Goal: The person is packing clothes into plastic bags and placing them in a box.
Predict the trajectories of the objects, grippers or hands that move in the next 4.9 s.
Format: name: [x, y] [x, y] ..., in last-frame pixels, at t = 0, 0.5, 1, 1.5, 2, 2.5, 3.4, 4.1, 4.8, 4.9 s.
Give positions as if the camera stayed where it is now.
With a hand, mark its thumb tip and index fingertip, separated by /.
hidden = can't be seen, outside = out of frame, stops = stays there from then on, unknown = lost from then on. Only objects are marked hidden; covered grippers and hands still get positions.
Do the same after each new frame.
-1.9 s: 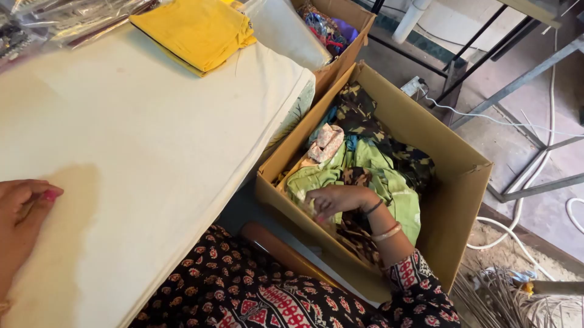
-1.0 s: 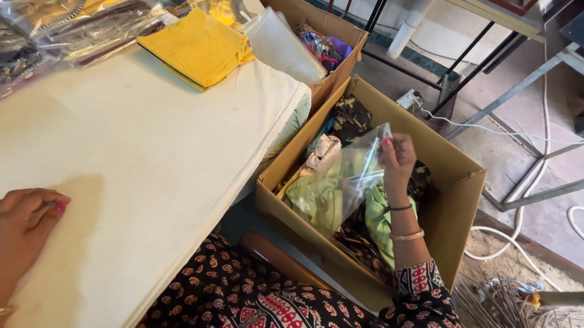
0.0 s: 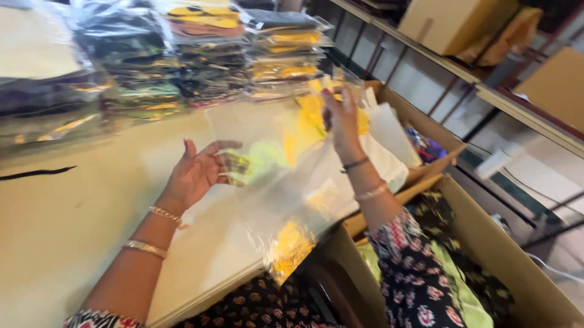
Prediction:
clear plastic bag: [274, 173] [222, 174] [218, 169] [220, 168] [234, 155] [229, 160] [233, 150] [217, 155] [218, 168] [218, 165]
left hand: [190, 139]/[243, 147] [163, 137]/[159, 138] [239, 170]/[219, 140] [242, 188]/[249, 180] [270, 205]/[256, 176] [237, 152]/[238, 153] [192, 128]/[165, 106] [163, 158]/[149, 142] [187, 160]/[178, 165] [198, 170]/[177, 174]
right hand: [327, 90]/[329, 94] [254, 144]/[252, 132] [257, 146]/[257, 142] [263, 140]/[259, 128] [267, 137]/[266, 126] [295, 114]/[292, 121] [268, 134]/[263, 108] [253, 142]/[257, 131] [255, 153]/[255, 121] [259, 145]/[259, 118]

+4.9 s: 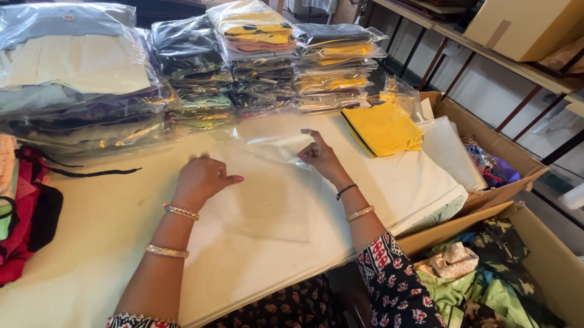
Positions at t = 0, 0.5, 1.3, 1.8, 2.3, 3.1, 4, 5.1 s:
clear plastic bag: [260, 178] [258, 171] [247, 178] stops
folded yellow garment: [382, 129] [382, 129] [387, 122] [344, 125] [286, 172] [294, 152] [259, 173] [274, 162]
left hand: [242, 182]/[222, 184] [270, 215]/[264, 185] [277, 210]/[261, 183] [258, 167]/[250, 147] [261, 173]/[253, 155] [276, 174]/[265, 150] [231, 154]/[242, 149] [266, 163]/[283, 158]
right hand: [301, 159]/[302, 132] [311, 142]/[315, 131] [384, 127]/[388, 120] [372, 91]/[369, 85] [303, 141]/[304, 137] [307, 144]/[316, 104] [281, 158]/[284, 138] [285, 149]/[270, 158]

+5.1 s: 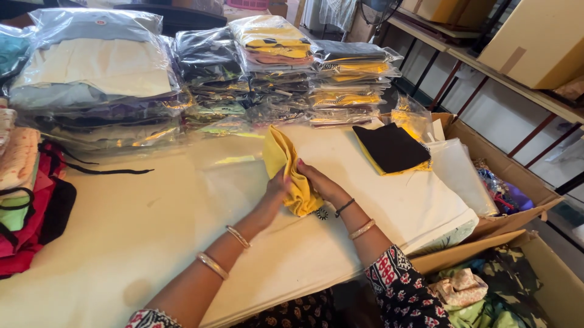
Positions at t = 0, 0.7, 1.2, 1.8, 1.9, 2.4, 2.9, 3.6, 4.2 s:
clear plastic bag: [263, 187] [263, 187] [263, 187] [249, 175] [250, 173] [252, 171] [245, 170] [254, 165] [259, 168]
folded yellow garment: [290, 173] [282, 182] [291, 180] [320, 161] [323, 160] [332, 146] [299, 180] [293, 194] [307, 213]
left hand: [282, 174]/[297, 170] [273, 192]/[255, 177] [297, 207]/[290, 177] [275, 224]/[276, 191] [276, 216]/[273, 192] [268, 196]/[264, 195] [265, 188]/[266, 186] [270, 171]/[269, 172] [290, 181]/[290, 180]
right hand: [299, 162]/[284, 170] [298, 186]/[290, 167] [282, 184]/[289, 180] [320, 160]/[322, 156] [323, 157]/[327, 153] [335, 148]/[338, 145] [309, 184]/[310, 173] [294, 197]/[292, 188] [303, 212]/[301, 200]

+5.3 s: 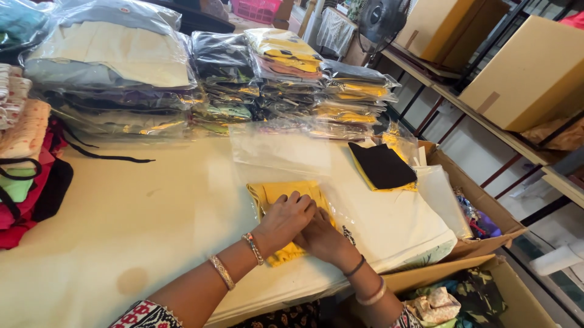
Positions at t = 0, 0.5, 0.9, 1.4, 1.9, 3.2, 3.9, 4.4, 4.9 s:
clear plastic bag: [287, 182] [281, 183] [281, 178] [286, 190] [288, 193] [297, 198] [298, 198] [301, 204] [301, 205]
folded yellow garment: [287, 217] [279, 183] [280, 174] [283, 179] [285, 179] [285, 172] [286, 170] [292, 176] [295, 178]
left hand: [301, 218]/[309, 207] [302, 219]/[311, 206] [304, 221]/[316, 208] [316, 235]/[330, 224] [317, 237]/[327, 227] [288, 228]/[299, 210] [283, 235]/[296, 207] [276, 216]/[267, 182] [261, 234]/[252, 198]
right hand: [293, 238]/[293, 221] [277, 200]/[272, 182] [283, 188]/[278, 173] [288, 182]/[281, 174] [286, 213]/[281, 187] [341, 183]/[338, 188] [329, 195]/[325, 179] [332, 203]/[326, 176] [335, 209]/[325, 182]

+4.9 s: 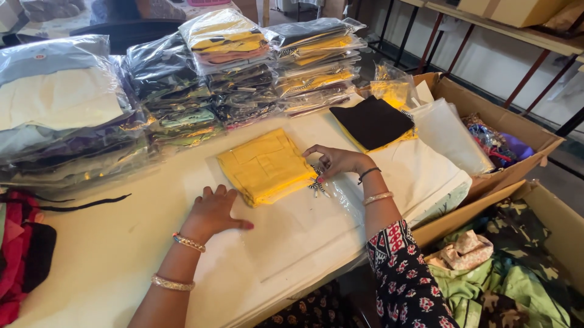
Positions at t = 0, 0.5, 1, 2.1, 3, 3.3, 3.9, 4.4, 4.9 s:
left hand: [249, 233]/[233, 198] [256, 214]/[230, 185] [234, 198]/[229, 183] [233, 191]/[230, 178] [249, 183]/[237, 166] [268, 211]/[267, 181] [270, 214]/[269, 182] [252, 202]/[236, 173] [237, 207]/[213, 179]
right hand: [318, 184]/[302, 159] [320, 185]/[303, 158] [319, 182]/[307, 165] [311, 161]/[308, 159] [312, 160]/[309, 158] [313, 180]/[303, 159] [287, 164]/[286, 146] [298, 164]/[297, 150] [300, 166]/[300, 152]

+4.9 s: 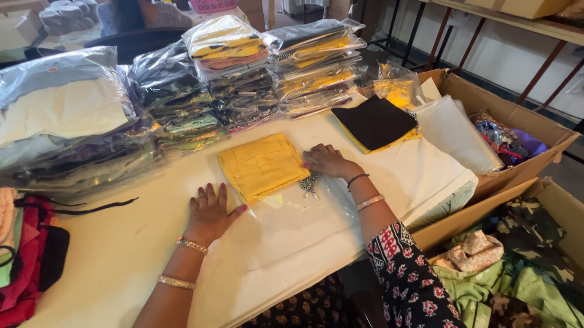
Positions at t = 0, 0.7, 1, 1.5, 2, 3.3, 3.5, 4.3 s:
clear plastic bag: [280, 193] [278, 192] [277, 190] [275, 185] [272, 180] [250, 146] [254, 156] [263, 174]
folded yellow garment: [264, 167] [265, 168] [264, 166] [261, 157] [264, 156] [250, 145] [254, 156] [261, 172]
left hand: [243, 210]/[220, 183] [232, 207]/[223, 182] [235, 206]/[228, 184] [225, 184]/[223, 174] [229, 186]/[227, 168] [205, 172]/[204, 167] [210, 183]/[207, 180] [287, 221]/[288, 187]
right hand: [304, 167]/[304, 153] [322, 181]/[308, 165] [315, 168]/[312, 163] [317, 161]/[313, 153] [316, 149]/[307, 139] [310, 136]/[307, 134] [310, 150]/[310, 150] [309, 169]/[302, 149]

